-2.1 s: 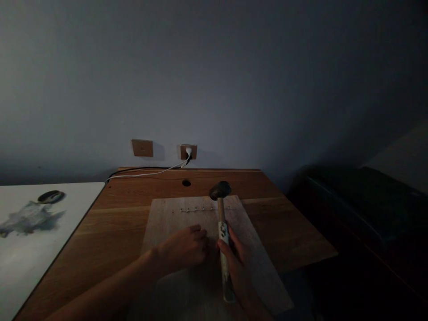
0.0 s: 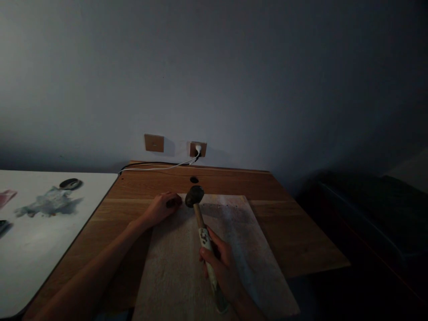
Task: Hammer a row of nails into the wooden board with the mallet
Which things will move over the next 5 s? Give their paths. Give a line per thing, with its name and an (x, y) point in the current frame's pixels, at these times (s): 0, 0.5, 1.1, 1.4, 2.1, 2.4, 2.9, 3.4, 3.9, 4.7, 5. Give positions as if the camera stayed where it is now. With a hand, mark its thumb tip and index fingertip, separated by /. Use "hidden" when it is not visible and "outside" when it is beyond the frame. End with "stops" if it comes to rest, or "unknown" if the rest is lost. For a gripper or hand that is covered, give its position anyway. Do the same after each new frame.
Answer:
mallet with black head and pale handle: (203, 235) (200, 236) (197, 236) (197, 237) (197, 237) (198, 236) (224, 252) (215, 255) (209, 251) stops
pale wooden board: (207, 252) (207, 252) (207, 252) (207, 252) (207, 252) (207, 252) (207, 252) (207, 252) (208, 251) (268, 232) (279, 224)
small metal nail: (181, 202) (180, 201) (178, 201) (178, 202) (178, 202) (179, 203) (180, 203) (180, 203) (245, 192) stops
left hand: (177, 205)/(180, 204) (178, 207)/(180, 204) (177, 207)/(180, 206) (177, 207)/(180, 206) (176, 207)/(181, 206) (176, 207)/(180, 206) (178, 207)/(180, 207) (179, 207)/(180, 207) (166, 189)/(165, 186) (216, 194)/(214, 186) (224, 193)/(224, 190)
right hand: (201, 247)/(199, 227) (198, 249)/(196, 227) (195, 252)/(192, 229) (195, 253)/(192, 229) (196, 254)/(193, 230) (197, 252)/(200, 226) (207, 271)/(212, 267) (198, 280)/(195, 271) (193, 312)/(182, 294) (278, 274)/(279, 241) (309, 277)/(313, 255)

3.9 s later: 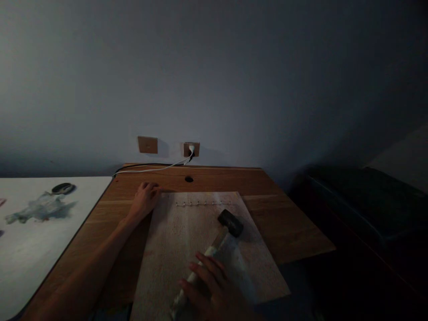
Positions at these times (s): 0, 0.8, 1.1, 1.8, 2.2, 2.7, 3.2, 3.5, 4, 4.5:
pale wooden board: (204, 245) (260, 224) (271, 216) (266, 219) (251, 226) (200, 238) (194, 238) stops
left hand: (161, 189)/(161, 187) (211, 192)/(208, 184) (218, 191)/(219, 188) unknown
right hand: (191, 303)/(180, 285) (271, 263)/(270, 231) (299, 263)/(301, 242) (325, 235)/(331, 232) (319, 241)/(320, 237) (255, 211)/(252, 204) (220, 190)/(220, 192) (218, 192)/(220, 195) (214, 196)/(216, 198) (216, 194)/(216, 196)

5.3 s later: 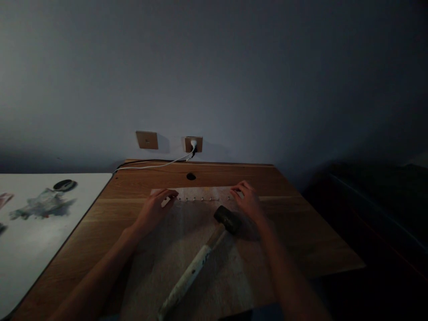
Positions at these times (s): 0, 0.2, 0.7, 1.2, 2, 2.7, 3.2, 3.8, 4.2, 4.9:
right hand: (231, 191)/(230, 193) (230, 192)/(229, 195) (230, 192)/(230, 195) (229, 193)/(229, 195) (229, 196)/(227, 196) (227, 197)/(223, 193) (228, 193)/(222, 190) (223, 193)/(218, 190) stops

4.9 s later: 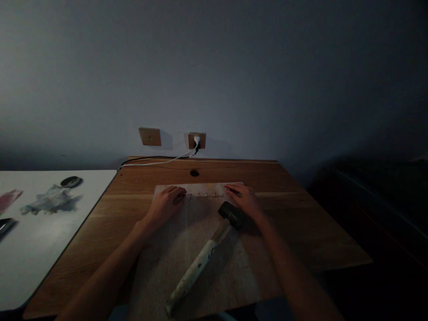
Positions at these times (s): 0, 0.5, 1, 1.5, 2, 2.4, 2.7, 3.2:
left hand: (181, 197)/(186, 194) (184, 203)/(189, 202) (187, 203)/(191, 200) (188, 196)/(191, 196) stops
right hand: (228, 191)/(222, 187) (220, 190)/(215, 184) (208, 195)/(204, 193) (214, 193)/(215, 194) (212, 188)/(210, 190) (204, 201)/(202, 205) (206, 194)/(207, 196) (201, 194)/(197, 197)

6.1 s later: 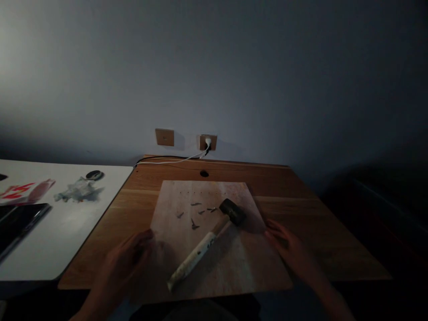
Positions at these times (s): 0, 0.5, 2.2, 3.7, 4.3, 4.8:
mallet with black head and pale handle: (209, 239) (209, 239) (276, 219) (272, 215) stops
pale wooden board: (206, 227) (217, 228) stops
left hand: (148, 247)/(152, 237) (190, 231)/(199, 222) (244, 195)/(249, 195) (243, 196)/(250, 188) stops
right hand: (267, 232)/(263, 222) (247, 243)/(240, 230) (263, 223)/(262, 213) (261, 219)/(257, 207) stops

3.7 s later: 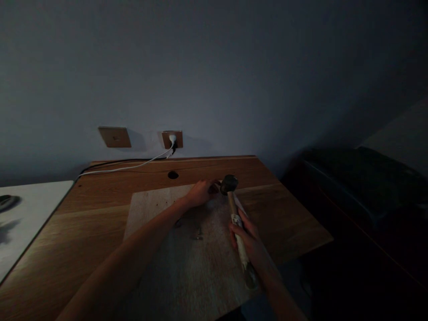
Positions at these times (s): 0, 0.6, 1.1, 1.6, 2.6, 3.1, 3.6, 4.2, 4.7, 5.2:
mallet with black head and pale handle: (236, 221) (235, 222) (236, 222) (235, 223) (234, 223) (234, 223) (241, 223) (240, 227) (242, 245) (244, 245)
left hand: (215, 195)/(220, 186) (214, 196)/(221, 186) (213, 196)/(220, 186) (213, 196)/(221, 185) (215, 196)/(220, 185) (214, 196)/(220, 186) (207, 201)/(207, 198) (195, 217)/(202, 213) (200, 199)/(209, 198) (203, 194)/(210, 193)
right hand: (230, 220)/(227, 205) (229, 221)/(226, 205) (230, 220)/(227, 205) (229, 222)/(225, 207) (228, 221)/(225, 207) (229, 221)/(226, 208) (234, 219)/(234, 220) (242, 214)/(232, 212) (238, 242)/(235, 235) (238, 240)/(232, 240)

